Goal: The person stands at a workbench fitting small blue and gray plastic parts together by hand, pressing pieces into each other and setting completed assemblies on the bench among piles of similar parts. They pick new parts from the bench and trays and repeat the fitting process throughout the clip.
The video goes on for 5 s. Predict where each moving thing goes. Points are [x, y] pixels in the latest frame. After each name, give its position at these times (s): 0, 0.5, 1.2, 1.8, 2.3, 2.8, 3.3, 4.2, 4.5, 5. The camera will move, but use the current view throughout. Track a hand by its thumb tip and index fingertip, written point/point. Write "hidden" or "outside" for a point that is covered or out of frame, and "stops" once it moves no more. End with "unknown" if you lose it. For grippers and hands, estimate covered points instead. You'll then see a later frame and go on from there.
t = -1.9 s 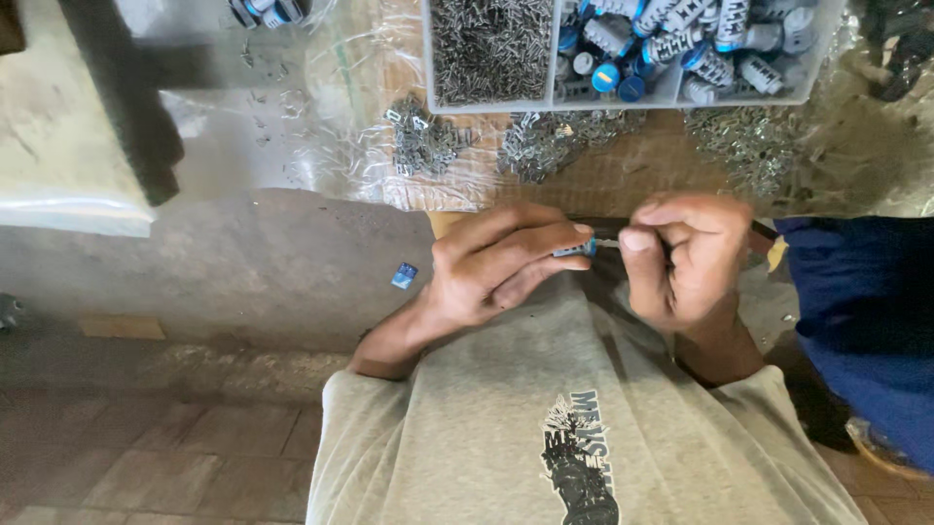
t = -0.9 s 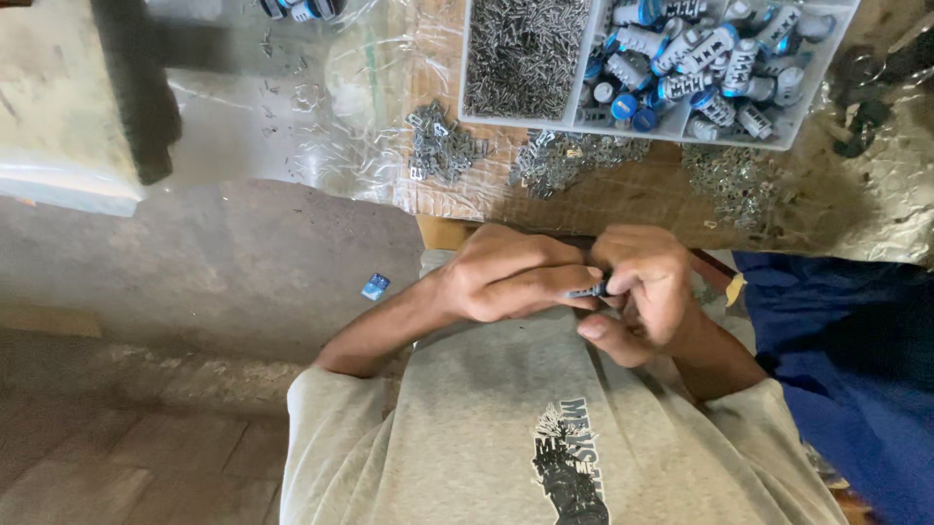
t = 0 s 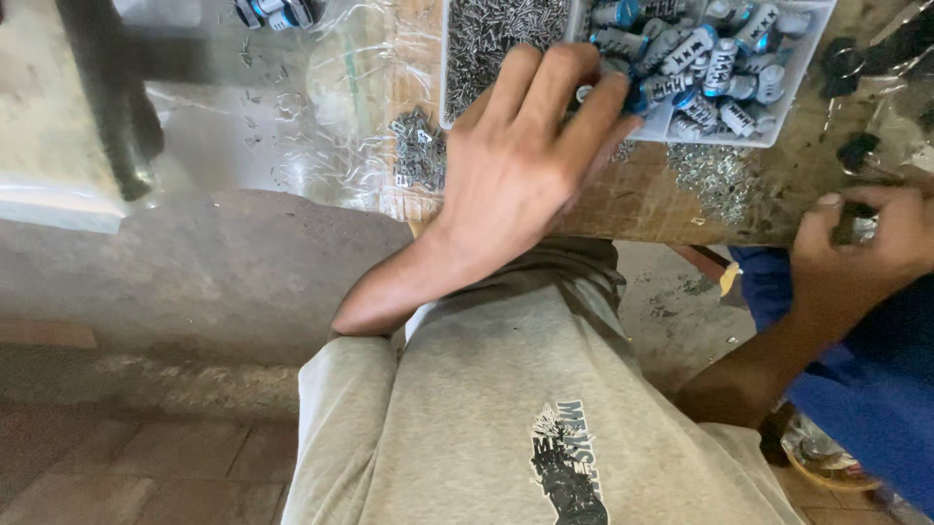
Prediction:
gray and blue lock cylinder: hidden [479, 90] [453, 104] [496, 106] [510, 121] [513, 126] stops
left hand: [620, 127]/[603, 96] [476, 127]/[463, 107] [471, 133]/[447, 80] [490, 125]/[480, 87] [499, 135]/[498, 98] [505, 140]/[501, 105] stops
right hand: [835, 218]/[852, 211] [551, 199]/[574, 128] [566, 56]/[580, 45] [519, 94]/[536, 101] [529, 103]/[543, 100] [529, 104]/[544, 109] [532, 113]/[543, 114] [514, 114]/[541, 120] [520, 122]/[535, 120] [523, 118]/[542, 125]

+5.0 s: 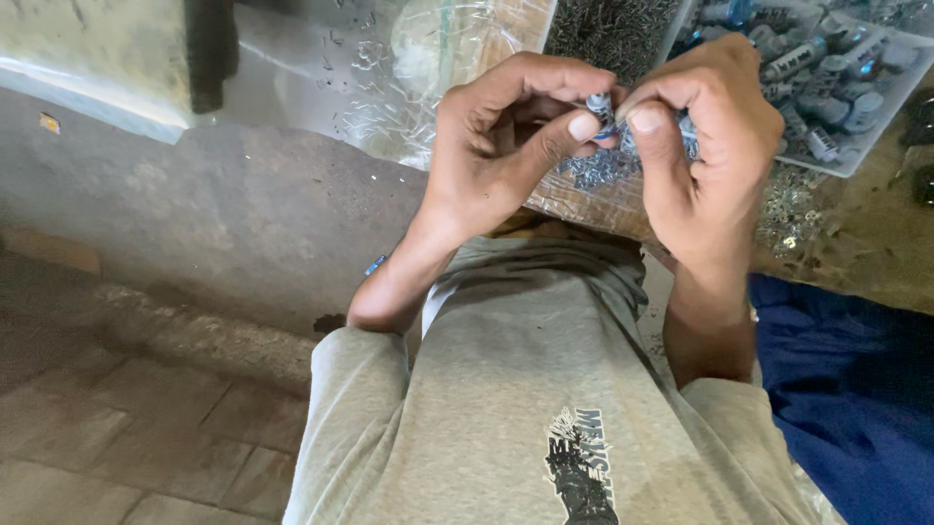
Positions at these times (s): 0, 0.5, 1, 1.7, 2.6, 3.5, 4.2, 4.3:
gray and blue lock cylinder: [601, 114] [600, 111] [600, 110] [600, 115] [562, 102] [595, 109] [593, 110] [585, 113]
left hand: [590, 123]/[597, 86] [589, 122]/[591, 85] [579, 122]/[585, 81] [589, 132]/[586, 99] [552, 107]/[550, 86] [577, 118]/[583, 83] [578, 124]/[581, 90] [574, 118]/[577, 88]
right hand: [625, 101]/[639, 112] [610, 93]/[641, 116] [631, 94]/[651, 108] [602, 104]/[643, 123] [667, 50]/[662, 24] [613, 88]/[632, 90] [602, 109]/[635, 109] [607, 111]/[642, 108]

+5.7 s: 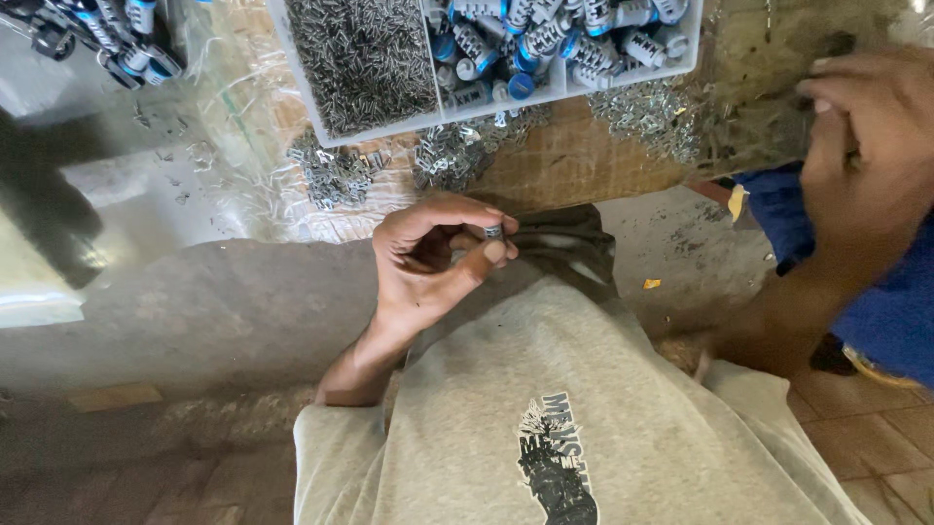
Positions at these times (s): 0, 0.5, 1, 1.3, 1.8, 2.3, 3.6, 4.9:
gray and blue lock cylinder: [493, 233] [505, 240] [517, 239] [522, 234] [532, 264] [455, 240] [505, 244] [509, 244]
left hand: [496, 251]/[491, 218] [508, 253]/[507, 223] [524, 255]/[522, 223] [512, 247]/[516, 216] [522, 269]/[523, 243] [458, 252]/[456, 222] [500, 259]/[497, 233] [502, 259]/[504, 233]
right hand: [813, 129]/[806, 111] [631, 198]/[640, 187] [563, 240]/[578, 239] [541, 231]/[571, 241] [520, 266]/[539, 247] [512, 219]/[525, 166] [502, 245]/[515, 240] [507, 249]/[518, 241]

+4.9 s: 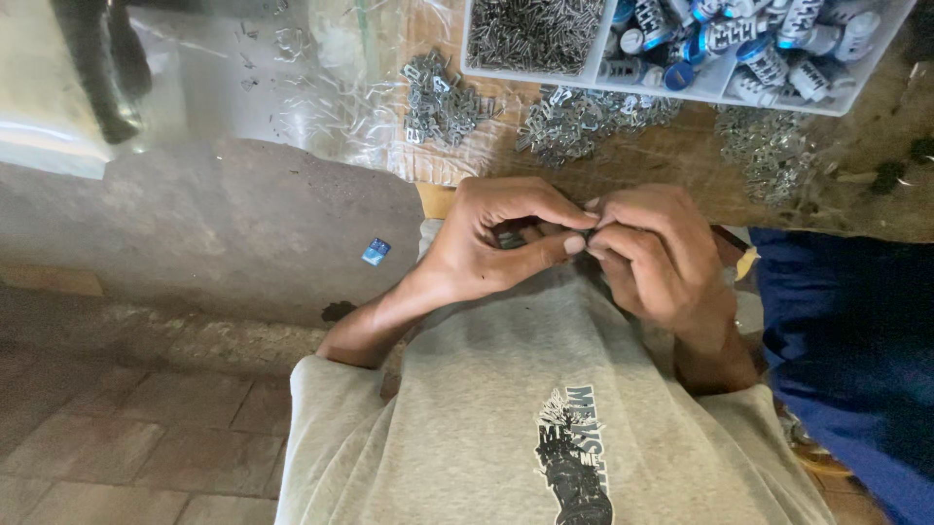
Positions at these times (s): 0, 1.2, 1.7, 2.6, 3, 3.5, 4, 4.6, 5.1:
gray and blue lock cylinder: [588, 235] [593, 234] [562, 235] [576, 234] [577, 234] [470, 245] [446, 201] [476, 207] [504, 248]
left hand: [574, 248]/[588, 223] [583, 241]/[595, 217] [554, 240]/[563, 219] [562, 226]/[582, 210] [567, 235]/[582, 206] [471, 246]/[478, 222] [437, 203]/[436, 176] [465, 211]/[472, 178] [502, 259]/[503, 232]
right hand: [583, 239]/[602, 234] [596, 231]/[622, 228] [580, 230]/[611, 169] [597, 231]/[617, 227] [584, 232]/[627, 248] [495, 234]/[521, 160] [496, 195]/[515, 155] [494, 210]/[503, 207] [519, 257]/[533, 234]

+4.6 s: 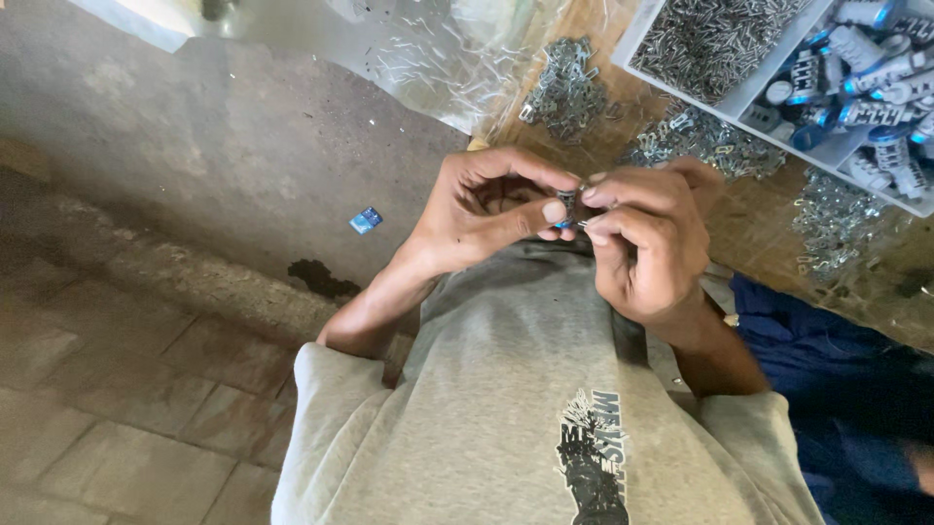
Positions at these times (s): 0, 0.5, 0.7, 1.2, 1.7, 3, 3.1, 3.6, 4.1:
gray and blue lock cylinder: [565, 210] [578, 256] [562, 242] [572, 225] [599, 233] [676, 264] [679, 268] [675, 265] hidden
black-headed key: [918, 288] [918, 288] [918, 288] [918, 288] [918, 288] [707, 259] [689, 256] [698, 271] hidden
left hand: [554, 210]/[569, 181] [572, 266]/[582, 241] [552, 260]/[565, 234] [562, 227]/[581, 199] [593, 241]/[611, 215] [667, 281]/[690, 251] [670, 280]/[690, 250] [654, 276]/[688, 252] [687, 216]/[698, 194]
right hand: [587, 218]/[603, 218] [584, 268]/[609, 251] [572, 251]/[610, 220] [587, 249]/[593, 248] [602, 238]/[626, 269] [702, 267]/[708, 255] [698, 261]/[709, 244] [668, 309]/[696, 250] outside

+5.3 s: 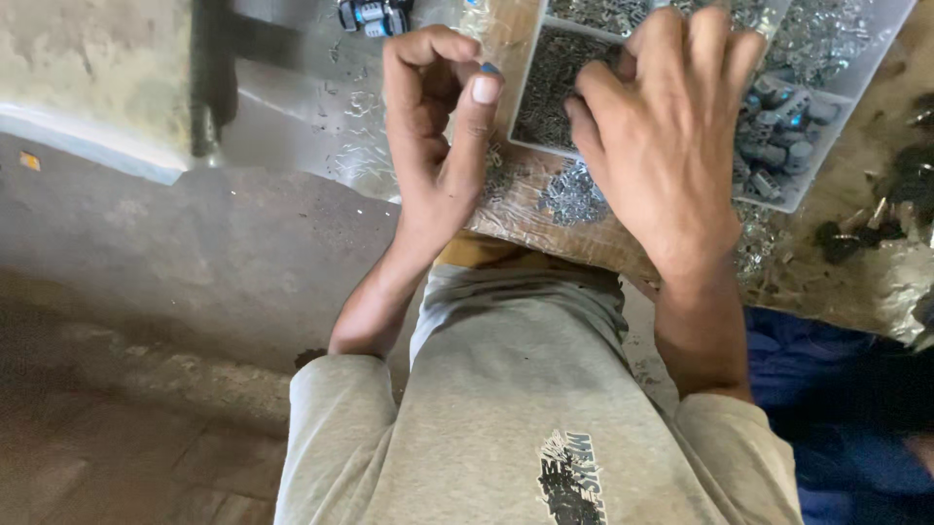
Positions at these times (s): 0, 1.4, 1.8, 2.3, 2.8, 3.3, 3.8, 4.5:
gray and blue lock cylinder: [489, 71] [592, 150] [592, 152] [594, 160] [587, 164] [592, 162] stops
left hand: [494, 82]/[476, 61] [581, 165]/[591, 132] [584, 167]/[594, 135] [586, 171]/[597, 138] [578, 169]/[593, 129] stops
right hand: [596, 122]/[615, 102] [606, 145]/[623, 152] [604, 144]/[625, 151] [603, 154]/[623, 161] [599, 163]/[616, 162] [595, 157]/[621, 163] [593, 163]/[620, 164] [607, 154]/[626, 156]

